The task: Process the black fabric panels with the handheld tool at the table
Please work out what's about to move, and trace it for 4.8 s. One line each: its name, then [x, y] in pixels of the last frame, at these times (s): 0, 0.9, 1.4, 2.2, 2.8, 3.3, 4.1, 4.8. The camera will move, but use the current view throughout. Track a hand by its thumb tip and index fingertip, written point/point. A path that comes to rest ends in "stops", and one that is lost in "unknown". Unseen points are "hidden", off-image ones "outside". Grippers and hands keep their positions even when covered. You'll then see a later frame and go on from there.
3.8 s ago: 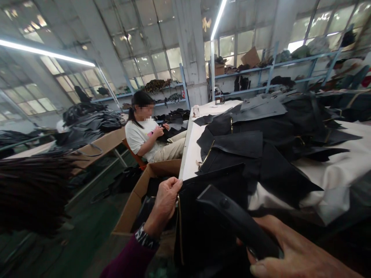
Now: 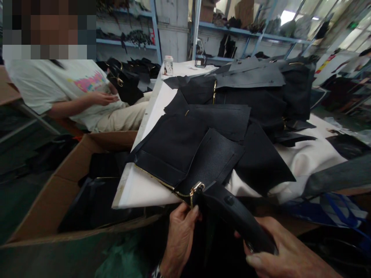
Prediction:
black handheld tool: [238, 216] [232, 212] [207, 212] [246, 203] [239, 216] [232, 228] [239, 227] hidden
left hand: [199, 205]/[200, 204] [172, 188]/[175, 190] [173, 187]/[176, 195] [164, 191]/[168, 199] [187, 194]/[194, 206] [193, 210]/[198, 215] [197, 215]/[204, 213] [176, 201]/[182, 215]
right hand: [248, 257]/[245, 253] [237, 266]/[234, 254] [207, 247]/[209, 245] [246, 238]/[236, 226] unknown

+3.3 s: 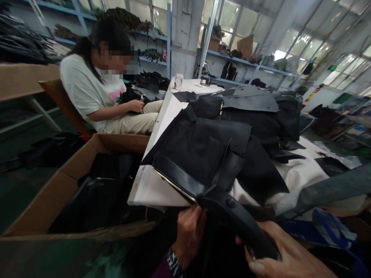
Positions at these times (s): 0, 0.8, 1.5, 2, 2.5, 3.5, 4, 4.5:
black handheld tool: [241, 220] [246, 220] hidden hidden [185, 205] [211, 174] [192, 192] [208, 198]
black fabric panel with gold zipper: [194, 158] [195, 161] [194, 161] [193, 162] [198, 169] [195, 164] [194, 163] [191, 162]
left hand: [203, 209]/[206, 215] [205, 215]/[211, 214] [189, 199]/[192, 214] [158, 165]/[156, 159] [165, 185]/[164, 175] unknown

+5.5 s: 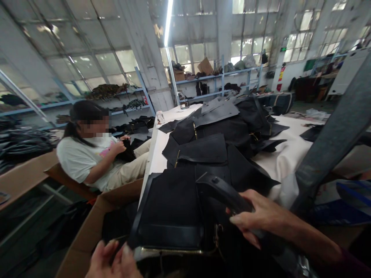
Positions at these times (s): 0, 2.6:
black handheld tool: [238, 202] [271, 198]
left hand: [134, 239]/[103, 239] [205, 218]/[201, 205]
right hand: [231, 220]/[231, 219] [273, 220]/[271, 218]

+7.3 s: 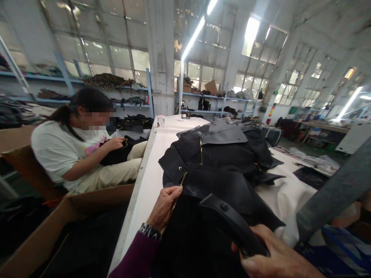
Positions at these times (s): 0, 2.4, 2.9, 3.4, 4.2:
black handheld tool: [235, 224] [253, 224] hidden hidden outside
black fabric panel with gold zipper: [197, 232] [202, 251] outside outside outside
left hand: [184, 189]/[186, 194] [194, 205]/[200, 204] [184, 208]/[186, 214] [191, 250]/[175, 263] outside
right hand: [243, 260]/[236, 245] [257, 256]/[252, 246] unknown

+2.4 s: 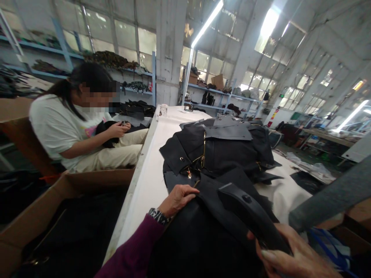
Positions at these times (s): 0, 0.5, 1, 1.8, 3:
black handheld tool: [255, 216] hidden hidden outside outside
black fabric panel with gold zipper: [200, 236] [201, 260] outside outside outside
left hand: [196, 194]/[201, 194] [190, 195]/[190, 201] [198, 233]/[181, 243] outside outside

